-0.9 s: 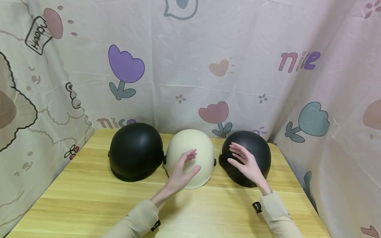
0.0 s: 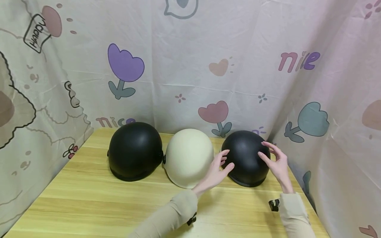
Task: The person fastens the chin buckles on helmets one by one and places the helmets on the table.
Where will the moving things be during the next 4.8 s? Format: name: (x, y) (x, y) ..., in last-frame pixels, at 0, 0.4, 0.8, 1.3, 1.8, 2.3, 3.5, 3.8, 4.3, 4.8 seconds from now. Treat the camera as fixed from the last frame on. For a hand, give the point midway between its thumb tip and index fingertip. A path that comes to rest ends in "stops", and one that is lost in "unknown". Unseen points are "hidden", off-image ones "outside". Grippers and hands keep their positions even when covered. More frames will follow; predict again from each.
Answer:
left hand: (228, 158) (231, 157) (230, 157) (228, 156) (229, 157) (231, 154) (226, 152) (227, 151) (226, 149) (226, 145)

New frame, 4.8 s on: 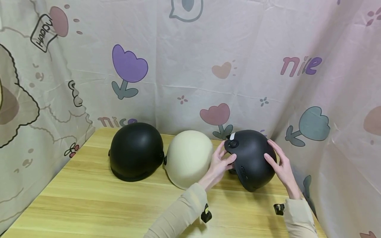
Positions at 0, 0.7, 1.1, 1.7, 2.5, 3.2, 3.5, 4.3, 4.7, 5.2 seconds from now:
left hand: (227, 148) (229, 144) (231, 143) (236, 142) (242, 145) (236, 146) (234, 149) (231, 154) (228, 157) (227, 157)
right hand: (265, 149) (264, 149) (259, 148) (256, 147) (254, 148) (255, 147) (258, 147) (267, 148) (272, 150) (274, 158)

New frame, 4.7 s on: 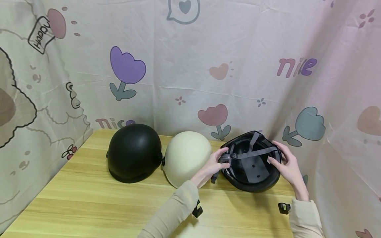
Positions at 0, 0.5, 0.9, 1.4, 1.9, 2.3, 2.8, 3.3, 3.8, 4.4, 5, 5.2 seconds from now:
right hand: (269, 150) (272, 158) (270, 161) (271, 165) (262, 160) (254, 157) (240, 159) (237, 160) (243, 165) (253, 165) stops

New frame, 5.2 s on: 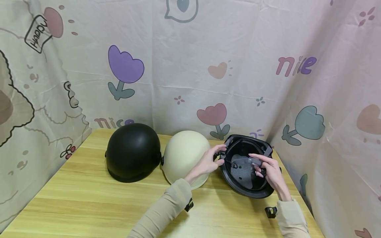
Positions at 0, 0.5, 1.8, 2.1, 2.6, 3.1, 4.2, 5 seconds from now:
left hand: (222, 154) (222, 154) (221, 149) (225, 150) (229, 150) (230, 153) (234, 158) (235, 159)

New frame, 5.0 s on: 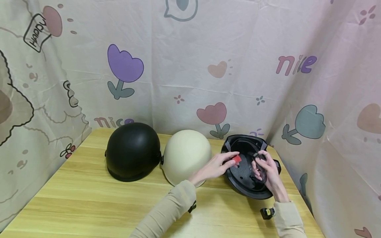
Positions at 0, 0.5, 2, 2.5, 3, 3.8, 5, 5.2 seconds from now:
left hand: (235, 159) (235, 159) (235, 167) (235, 171) (235, 170) (234, 162) (230, 162) (228, 160)
right hand: (255, 158) (254, 162) (247, 165) (245, 166) (243, 166) (241, 164) (267, 161) (269, 160)

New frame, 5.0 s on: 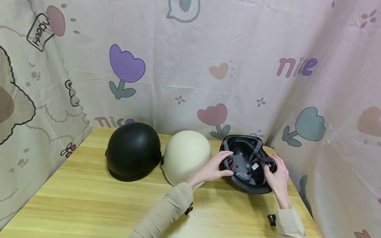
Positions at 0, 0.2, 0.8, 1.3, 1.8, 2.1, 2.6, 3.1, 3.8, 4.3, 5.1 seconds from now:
black helmet with chin strap: (248, 164) (248, 164) (248, 162) (248, 162) (246, 161) (244, 161) (239, 163) stops
left hand: (231, 163) (228, 161) (220, 154) (220, 153) (220, 151) (220, 149) (216, 149) (219, 149) (221, 151) stops
right hand: (268, 162) (269, 162) (269, 161) (269, 161) (266, 163) (262, 165) (259, 168) (256, 174) (245, 160) (230, 155) (227, 154)

